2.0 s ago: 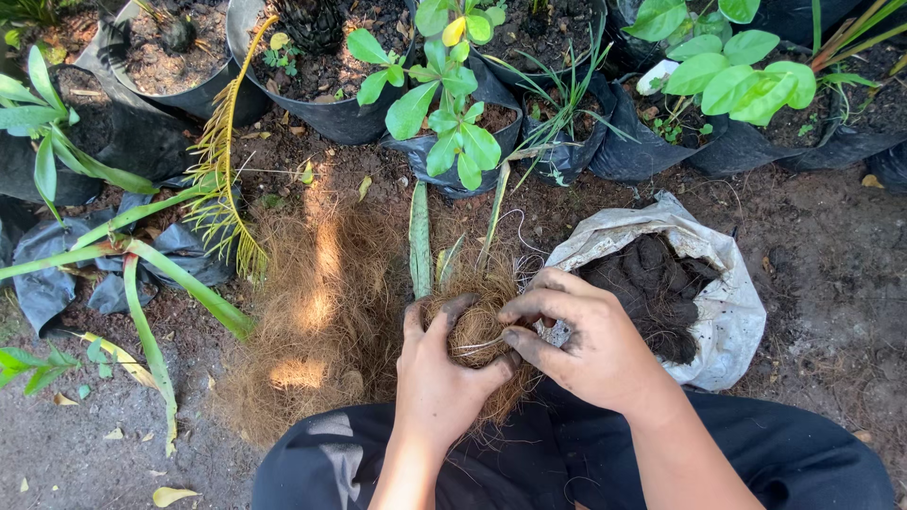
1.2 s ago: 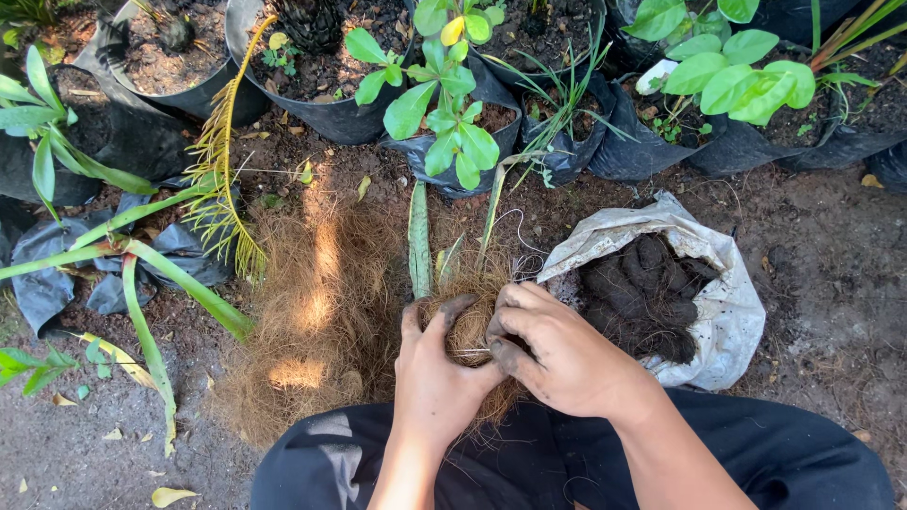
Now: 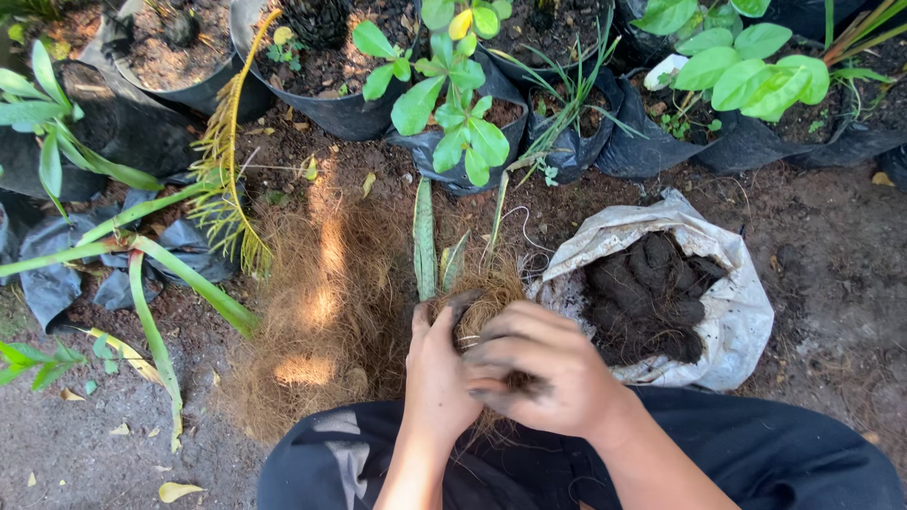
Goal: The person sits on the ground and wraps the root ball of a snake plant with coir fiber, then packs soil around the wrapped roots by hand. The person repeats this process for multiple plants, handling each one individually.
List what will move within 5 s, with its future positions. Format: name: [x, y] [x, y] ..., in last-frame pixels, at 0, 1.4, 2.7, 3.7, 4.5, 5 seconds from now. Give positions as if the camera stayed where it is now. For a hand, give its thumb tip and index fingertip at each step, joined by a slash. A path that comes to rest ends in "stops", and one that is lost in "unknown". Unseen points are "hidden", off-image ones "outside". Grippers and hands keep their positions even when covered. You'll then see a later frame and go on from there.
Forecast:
snake plant with coir-wrapped root ball: [483, 309] [491, 355] [390, 319] [386, 325] [372, 317] [372, 317]
yellow-edged snake plant cutting: [452, 264] [452, 264] [452, 264] [452, 264] [449, 287] [420, 284]
left hand: [499, 354]/[468, 290] [434, 321]/[449, 285] [314, 311]/[332, 288] [307, 318]/[315, 302] [458, 338]/[441, 330] [444, 299]/[411, 278]
right hand: [467, 397]/[474, 364] [524, 325]/[523, 249] [408, 296]/[429, 264] [442, 316]/[436, 297] [448, 321]/[472, 301] [402, 349]/[428, 294]

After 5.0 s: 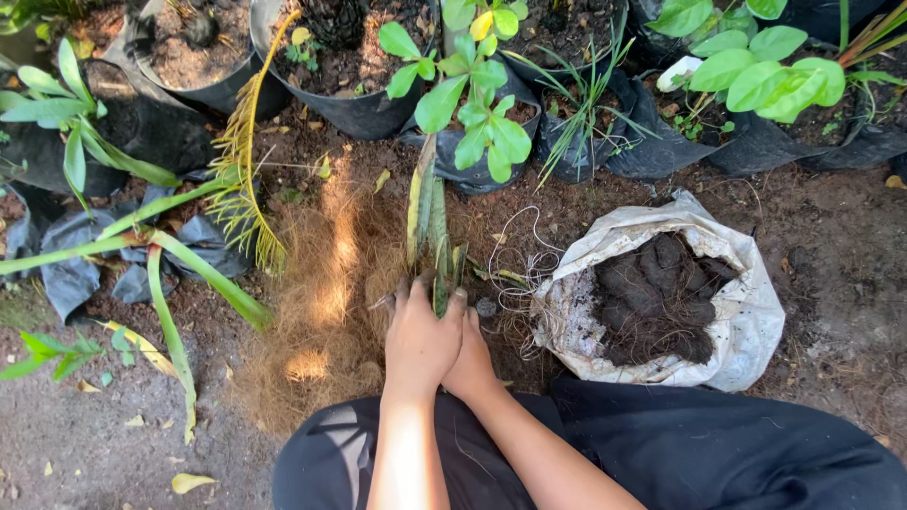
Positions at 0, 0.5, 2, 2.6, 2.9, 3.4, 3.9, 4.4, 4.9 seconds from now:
yellow-edged snake plant cutting: [441, 269] [415, 270] [390, 255] [422, 268] [434, 255] [546, 267] [543, 269] [530, 298] [565, 291]
left hand: [457, 294]/[424, 274] [362, 281]/[364, 272] [370, 283]/[369, 271] [365, 283]/[364, 272] [363, 283]/[363, 272] [450, 285]/[444, 275] [519, 295]/[533, 288] [522, 296]/[517, 298] [524, 295]/[520, 294]
right hand: [415, 344]/[440, 291] [408, 326]/[443, 274] [392, 336]/[422, 267] [397, 319]/[437, 273] [410, 308]/[452, 263] [561, 236]/[519, 227] [542, 327]/[557, 272] [574, 315]/[575, 289] [648, 284]/[690, 250]

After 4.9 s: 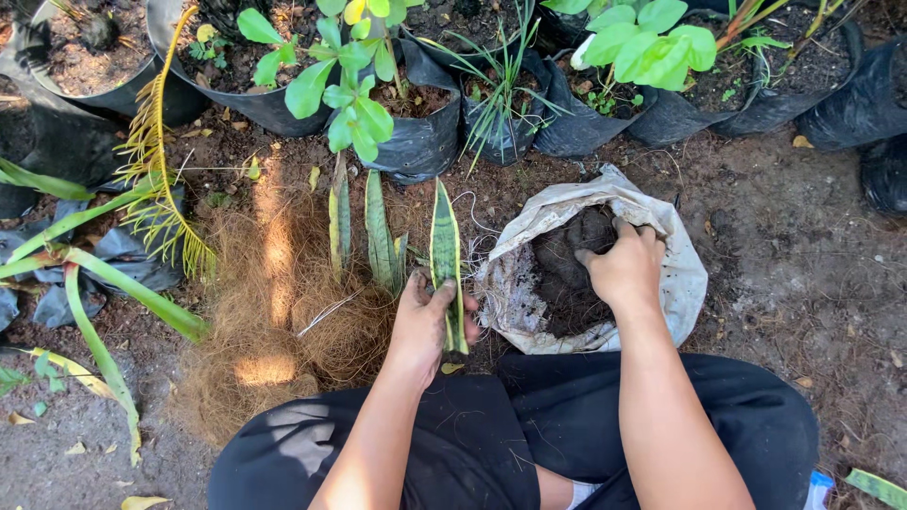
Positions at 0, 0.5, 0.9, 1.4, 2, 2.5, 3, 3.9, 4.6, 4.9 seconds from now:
yellow-edged snake plant cutting: [446, 269] [446, 262] [444, 260] [441, 258] [485, 266] [474, 254] [437, 237] [408, 272] [424, 257] [455, 253]
clump of dark soil: [595, 231] [595, 231] [595, 231] [602, 227] [540, 287] [507, 318] [465, 310] [518, 288] [480, 298] [493, 299]
left hand: [454, 280]/[451, 279] [456, 279]/[458, 277] [458, 283]/[457, 276] [457, 286]/[454, 277] [506, 307]/[479, 279] [484, 299]/[483, 277] [465, 303]/[462, 264] [420, 273]/[421, 263] [459, 284]/[461, 276] [462, 288]/[462, 276]
right hand: [581, 260]/[617, 224] [604, 259]/[619, 238] [634, 229]/[643, 222] [597, 231]/[622, 229] [569, 269]/[569, 253] [506, 329]/[491, 276] [579, 258]/[614, 224] [537, 284]/[517, 247] [460, 327]/[474, 264] [474, 319]/[479, 293]

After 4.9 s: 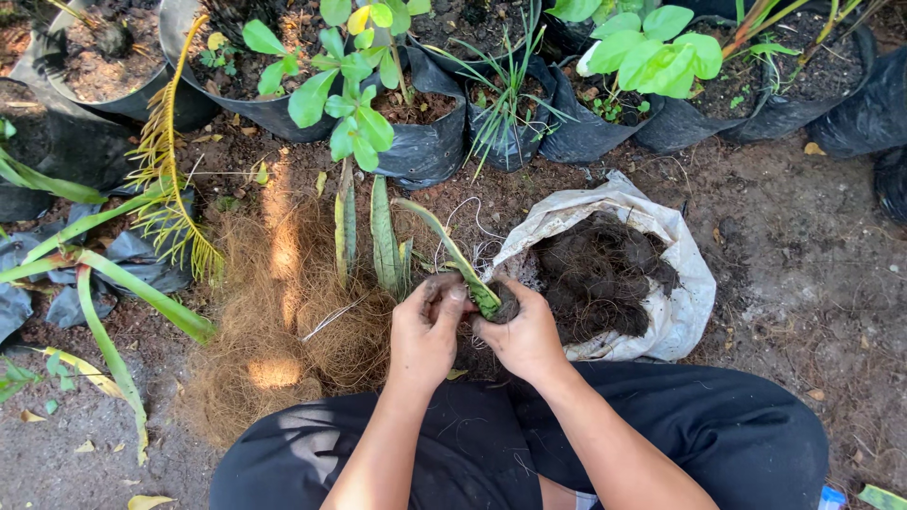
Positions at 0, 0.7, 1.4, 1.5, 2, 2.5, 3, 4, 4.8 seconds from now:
yellow-edged snake plant cutting: [456, 258] [489, 250] [467, 255] [461, 259] [428, 252] [423, 255] [406, 245] [357, 254] [401, 256]
clump of dark soil: [493, 305] [482, 346] [494, 333] [489, 334] [471, 323] [467, 312] [454, 323] [450, 322] [471, 337]
left hand: [462, 293]/[463, 281] [461, 296]/[479, 270] [510, 338]/[487, 287] [503, 327]/[488, 291] [461, 294]/[456, 277] [454, 293]/[439, 276] [434, 287]/[433, 266] [439, 279]/[425, 265] [458, 296]/[450, 276]
right hand: [475, 324]/[481, 298] [467, 313]/[491, 262] [470, 308]/[484, 288] [475, 298]/[475, 286] [473, 318]/[469, 282] [475, 309]/[475, 296] [454, 330]/[452, 305] [456, 355]/[454, 310] [479, 325]/[476, 347]

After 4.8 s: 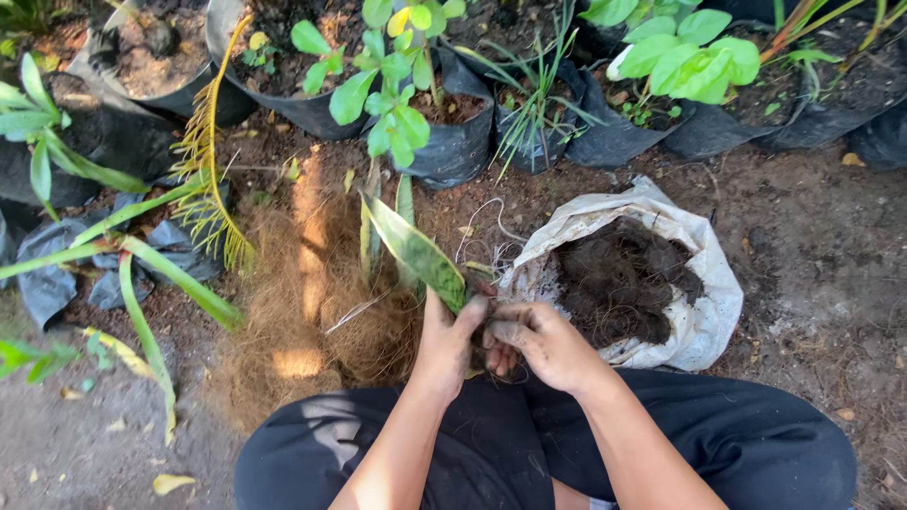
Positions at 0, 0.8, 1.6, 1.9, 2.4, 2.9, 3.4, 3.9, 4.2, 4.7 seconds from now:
yellow-edged snake plant cutting: [418, 255] [452, 245] [533, 246] [534, 244] [484, 249] [448, 240] [455, 229] [468, 234] [453, 243] [451, 235]
clump of dark soil: [485, 337] [478, 324] [518, 328] [510, 330] [479, 342] [464, 322] [470, 325] [473, 326] [482, 340] [471, 329]
left hand: [473, 296]/[465, 276] [445, 284]/[476, 275] [467, 291]/[483, 284] [485, 301]/[488, 278] [492, 309]/[490, 309] [437, 285]/[459, 281] [451, 288]/[481, 280] [449, 286]/[481, 289] [467, 295]/[491, 283] [443, 284]/[487, 285]
right hand: [493, 325]/[490, 348] [469, 327]/[490, 276] [506, 296]/[506, 296] [501, 299]/[497, 307] [524, 290]/[545, 262] [471, 346]/[477, 287] [477, 348]/[487, 286] [484, 319]/[488, 283] [492, 322]/[493, 276] [494, 311]/[485, 278]

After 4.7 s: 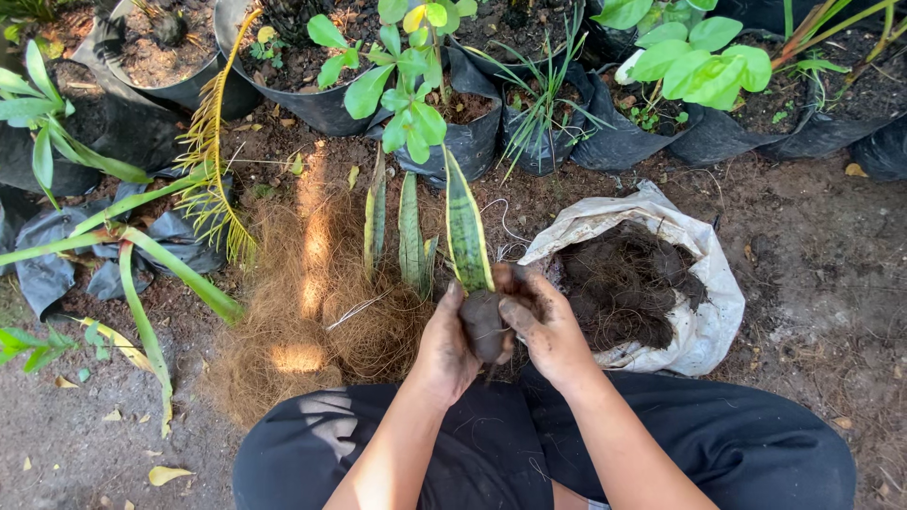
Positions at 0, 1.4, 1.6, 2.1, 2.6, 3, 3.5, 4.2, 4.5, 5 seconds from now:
yellow-edged snake plant cutting: [466, 229] [463, 243] [462, 243] [531, 235] [548, 240] [542, 240] [485, 237] [453, 234] stops
clump of dark soil: [483, 324] [483, 342] [483, 341] [524, 330] [532, 335] [510, 339] [494, 340] [475, 335] [477, 331] [483, 328]
left hand: [458, 278]/[500, 281] [496, 313]/[502, 311] [491, 310]/[496, 307] [481, 293]/[470, 251] [467, 280]/[468, 255] [489, 288]/[494, 264] [502, 301]/[502, 308] [476, 296]/[490, 303] [464, 289]/[489, 297] [466, 287]/[494, 287]
right hand: [508, 307]/[498, 274] [545, 291]/[530, 264] [539, 293]/[525, 265] [501, 298]/[504, 279] [512, 299]/[516, 300] [519, 308]/[495, 292] [537, 277]/[533, 262] [534, 282]/[527, 273] [526, 288]/[518, 278] [526, 286]/[516, 275]

